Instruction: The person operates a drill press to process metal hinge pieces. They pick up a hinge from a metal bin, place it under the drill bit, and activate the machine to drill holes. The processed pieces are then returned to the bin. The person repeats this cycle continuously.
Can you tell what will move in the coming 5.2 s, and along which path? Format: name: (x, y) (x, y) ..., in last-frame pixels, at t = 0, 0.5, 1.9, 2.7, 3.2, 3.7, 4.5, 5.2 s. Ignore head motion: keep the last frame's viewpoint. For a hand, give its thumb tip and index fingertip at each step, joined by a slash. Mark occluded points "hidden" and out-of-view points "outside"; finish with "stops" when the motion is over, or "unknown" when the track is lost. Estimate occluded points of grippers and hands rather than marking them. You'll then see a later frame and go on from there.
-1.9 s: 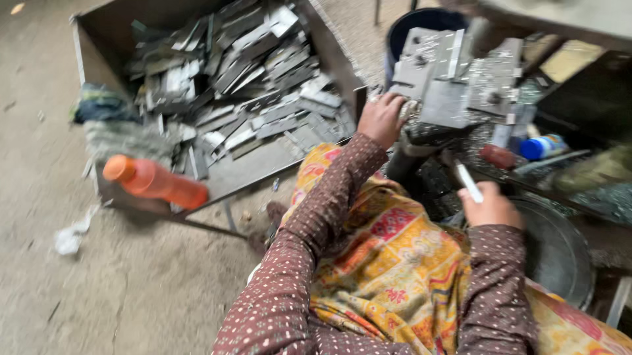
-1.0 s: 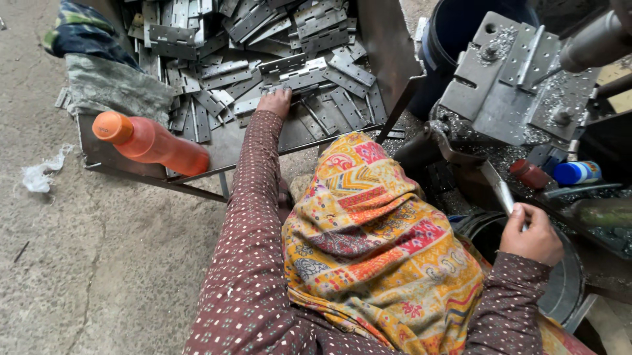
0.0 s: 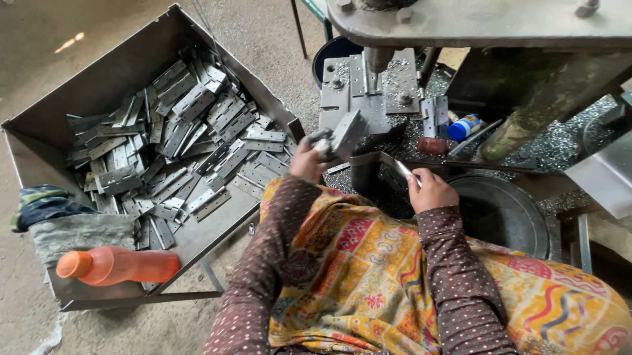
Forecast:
drill press lever handle: (401, 169) (395, 169) (398, 191) (397, 188) (398, 189) (397, 190) (399, 172) (394, 170)
steel hinge: (345, 133) (363, 115) (365, 95) (368, 83) (364, 81) (365, 77) (371, 130) (331, 95)
left hand: (322, 153)/(324, 128) (356, 154)/(351, 131) (361, 122)/(358, 114) (362, 117)/(360, 110) (364, 108)/(359, 106) (359, 102)/(355, 102) (361, 145)/(361, 136) (336, 102)/(334, 93)
right hand: (410, 174)/(416, 172) (403, 176)/(410, 174) (403, 227)/(419, 199) (399, 226)/(416, 198) (401, 230)/(418, 207) (397, 223)/(416, 198) (399, 178)/(409, 175) (395, 173)/(407, 173)

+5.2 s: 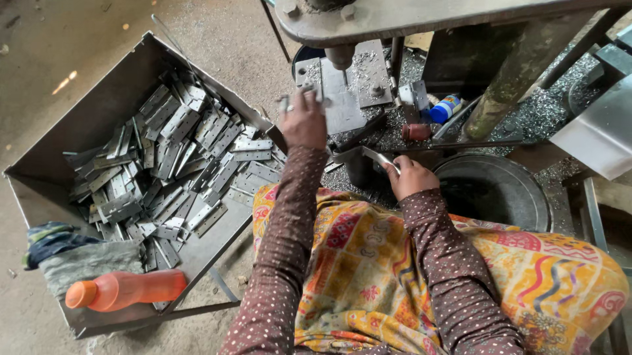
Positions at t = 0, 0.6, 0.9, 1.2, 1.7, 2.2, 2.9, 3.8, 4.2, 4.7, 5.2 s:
drill press lever handle: (384, 162) (386, 163) (387, 163) (394, 180) (395, 168) (393, 172) (392, 170) (405, 155) (425, 160) (427, 160) (399, 160)
steel hinge: (309, 97) (343, 112) (344, 106) (344, 100) (342, 93) (341, 90) (342, 80) (335, 71) stops
left hand: (317, 102)/(314, 94) (355, 136)/(339, 120) (356, 129)/(343, 117) (349, 127)/(344, 115) (347, 120)/(344, 113) (342, 117)/(342, 106) (342, 113)/(342, 108) (256, 164)/(242, 156) (233, 181)/(227, 167) (235, 171)/(233, 166) (230, 185)/(209, 173)
right hand: (385, 164)/(398, 162) (387, 168)/(399, 163) (391, 178)/(406, 168) (401, 218)/(416, 191) (401, 198)/(417, 181) (400, 207)/(415, 181) (398, 205)/(415, 182) (418, 162)/(428, 161) (445, 167)/(452, 170) (452, 169)/(455, 171) (416, 166)/(421, 166)

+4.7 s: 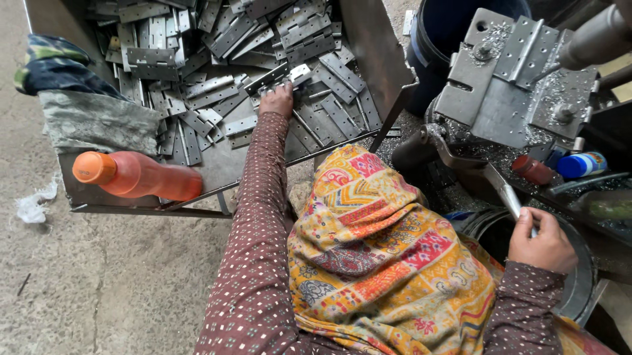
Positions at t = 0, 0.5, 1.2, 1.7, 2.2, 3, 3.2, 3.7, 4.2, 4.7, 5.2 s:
drill press lever handle: (506, 193) (480, 179) (468, 174) (470, 175) (439, 185) (443, 183) (460, 176) (451, 182) (442, 184) (460, 173) (457, 168)
steel hinge: (291, 80) (294, 94) (464, 101) (467, 83) (469, 84) (472, 70) (479, 65) (482, 55) (483, 47) (465, 114) (437, 86)
left hand: (289, 84)/(289, 76) (281, 100)/(264, 73) (420, 125)/(418, 99) (440, 112)/(444, 100) (438, 115)/(442, 99) (441, 105)/(440, 96) (447, 98)/(447, 91) (451, 88)/(449, 84) (461, 83)/(451, 75) (439, 135)/(444, 122) (428, 69)/(424, 56)
right hand: (528, 219)/(528, 220) (495, 196)/(499, 198) (475, 185)/(481, 185) (471, 185)/(481, 183) (438, 218)/(460, 210) (434, 216)/(454, 206) (444, 209)/(472, 199) (434, 218)/(464, 202) (439, 205)/(450, 204) (453, 188)/(471, 193) (451, 186)/(469, 189)

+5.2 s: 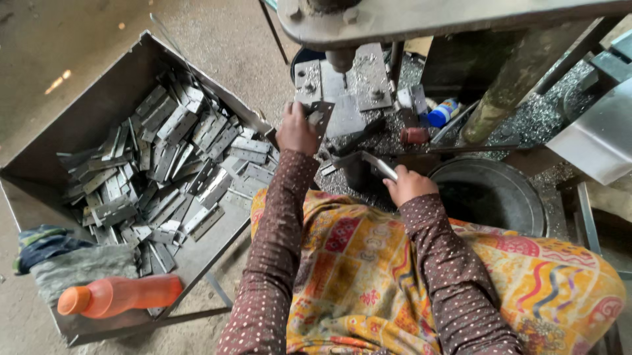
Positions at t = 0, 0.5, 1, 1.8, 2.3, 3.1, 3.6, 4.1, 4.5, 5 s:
drill press lever handle: (381, 166) (383, 168) (387, 169) (392, 172) (391, 182) (390, 171) (395, 179) (418, 165) (436, 166) (405, 169)
steel hinge: (318, 120) (327, 113) (339, 109) (340, 101) (339, 96) (340, 83) (335, 76) stops
steel hinge: hidden hidden hidden hidden hidden hidden hidden (212, 176) (221, 183) (217, 143)
left hand: (308, 114)/(300, 107) (327, 125)/(309, 114) (344, 134)/(338, 118) (345, 128)/(342, 122) (342, 128)/(342, 125) (344, 118)/(343, 116) (352, 111)/(344, 111) (221, 189)/(203, 170) (213, 198)/(206, 191) (201, 154)/(201, 149)
right hand: (385, 182)/(401, 177) (385, 182)/(400, 179) (390, 184)/(405, 178) (399, 205)/(415, 185) (402, 217)/(413, 194) (397, 204)/(414, 183) (400, 218)/(416, 191) (424, 176)/(439, 173) (442, 179)/(460, 178) (410, 180)/(424, 176)

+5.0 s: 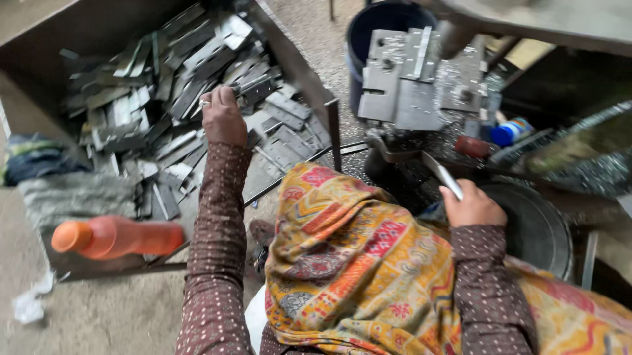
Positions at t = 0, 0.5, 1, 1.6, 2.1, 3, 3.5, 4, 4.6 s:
drill press lever handle: (442, 175) (429, 169) (426, 169) (422, 172) (419, 175) (422, 173) (420, 171) (415, 178) (413, 182)
steel hinge: (250, 91) (390, 96) (401, 101) (400, 90) (398, 87) (403, 67) (403, 66) (402, 68) (402, 55)
left hand: (230, 98)/(231, 93) (379, 132)/(395, 111) (400, 133)/(388, 119) (398, 122)/(389, 109) (391, 116)/(386, 111) (391, 103)/(389, 99) (392, 99)/(390, 96) (391, 102)/(387, 100) (389, 88)/(387, 86)
right hand: (445, 188)/(460, 187) (431, 183)/(445, 179) (426, 184)/(441, 181) (422, 202)/(440, 189) (422, 206)/(438, 193) (418, 208)/(441, 192) (415, 207)/(440, 189) (411, 217)/(435, 195) (409, 218)/(427, 198)

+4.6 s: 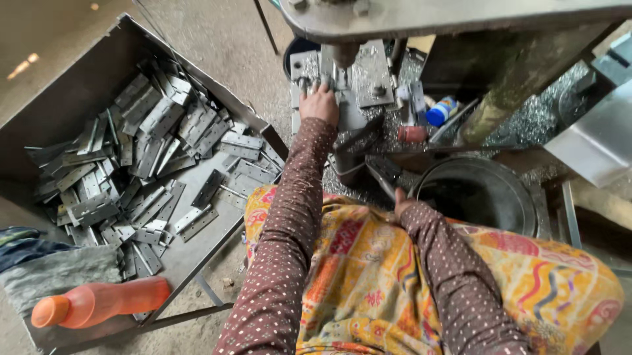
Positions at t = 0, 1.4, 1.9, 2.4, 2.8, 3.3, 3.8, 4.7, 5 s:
drill press lever handle: (382, 180) (377, 163) (378, 164) (382, 179) (382, 168) (382, 173) (381, 179) (381, 167) (382, 180)
steel hinge: (335, 72) (323, 107) (338, 106) (338, 100) (340, 102) (339, 100) (336, 90) (337, 77) (335, 74)
left hand: (332, 102)/(330, 101) (324, 124)/(324, 103) (338, 134)/(332, 116) (338, 128)/(334, 119) (343, 126)/(333, 114) (337, 123)/(333, 112) (334, 122)/(333, 116) (338, 113)/(334, 112) (335, 103)/(333, 103)
right hand: (388, 215)/(400, 192) (380, 173)/(393, 171) (380, 175)/(394, 170) (392, 216)/(402, 186) (390, 200)/(406, 182) (390, 209)/(404, 186) (385, 215)/(400, 199) (388, 201)/(405, 180) (389, 210)/(400, 184)

